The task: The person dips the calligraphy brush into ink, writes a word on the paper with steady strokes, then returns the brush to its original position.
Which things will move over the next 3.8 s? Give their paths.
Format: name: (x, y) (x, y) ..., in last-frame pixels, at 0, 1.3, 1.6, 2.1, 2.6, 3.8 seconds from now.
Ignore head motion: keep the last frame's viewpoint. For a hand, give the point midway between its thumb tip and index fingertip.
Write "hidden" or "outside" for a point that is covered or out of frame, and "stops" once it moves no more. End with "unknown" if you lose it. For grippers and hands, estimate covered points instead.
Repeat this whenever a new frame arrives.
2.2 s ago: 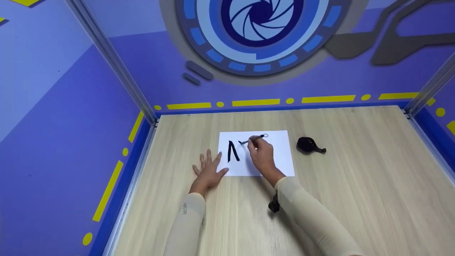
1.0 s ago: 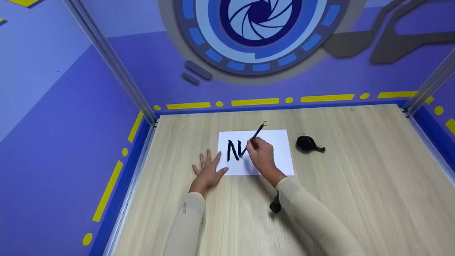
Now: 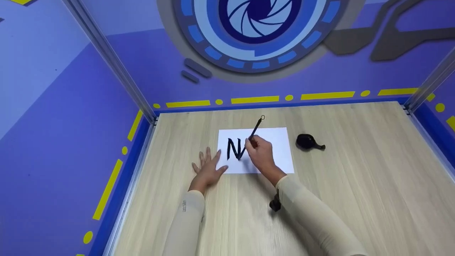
black calligraphy brush: (252, 137) (267, 130) (269, 131) (267, 133) (267, 134) (262, 135)
right hand: (248, 145) (262, 134) (264, 135) (263, 137) (263, 138) (259, 139)

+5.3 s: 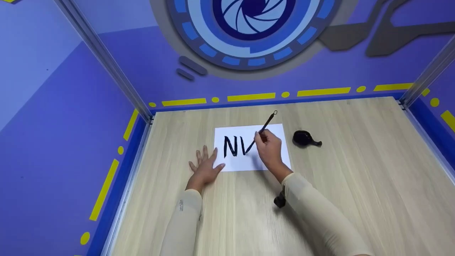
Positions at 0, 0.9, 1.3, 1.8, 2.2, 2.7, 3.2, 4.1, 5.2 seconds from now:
black calligraphy brush: (260, 133) (263, 136) (262, 135) (260, 133) (260, 130) (258, 126) (257, 125) (257, 130) (282, 130)
right hand: (258, 138) (259, 142) (259, 142) (257, 139) (258, 135) (257, 130) (256, 130) (257, 134) (277, 134)

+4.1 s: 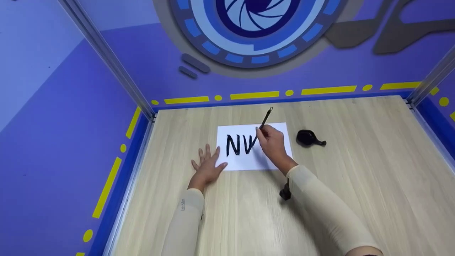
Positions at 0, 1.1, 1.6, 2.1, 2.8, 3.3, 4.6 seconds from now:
black calligraphy brush: (260, 129) (285, 129) (283, 131) (277, 131) (276, 132) (274, 132) (270, 132)
right hand: (260, 133) (281, 134) (278, 135) (273, 135) (271, 135) (270, 135) (267, 135)

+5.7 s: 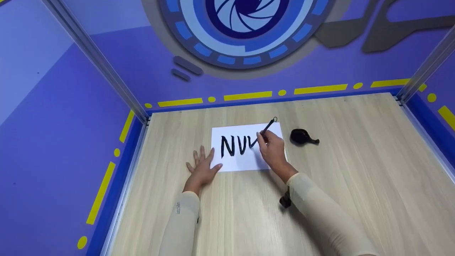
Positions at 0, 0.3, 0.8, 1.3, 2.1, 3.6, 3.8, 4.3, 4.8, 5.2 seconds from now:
black calligraphy brush: (263, 132) (262, 133) (263, 133) (276, 128) (276, 133) (270, 135) stops
right hand: (260, 138) (260, 140) (261, 140) (271, 135) (271, 137) (266, 140) (268, 138) stops

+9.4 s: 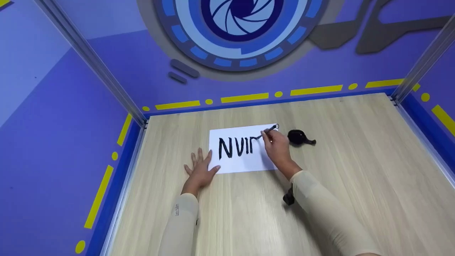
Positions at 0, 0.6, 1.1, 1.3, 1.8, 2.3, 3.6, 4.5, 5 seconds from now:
black calligraphy brush: (267, 132) (268, 135) (264, 138) (263, 140) (262, 141) (283, 131) (280, 135) stops
right hand: (264, 136) (267, 140) (264, 145) (262, 146) (260, 147) (277, 135) (276, 137) (275, 139) (273, 139)

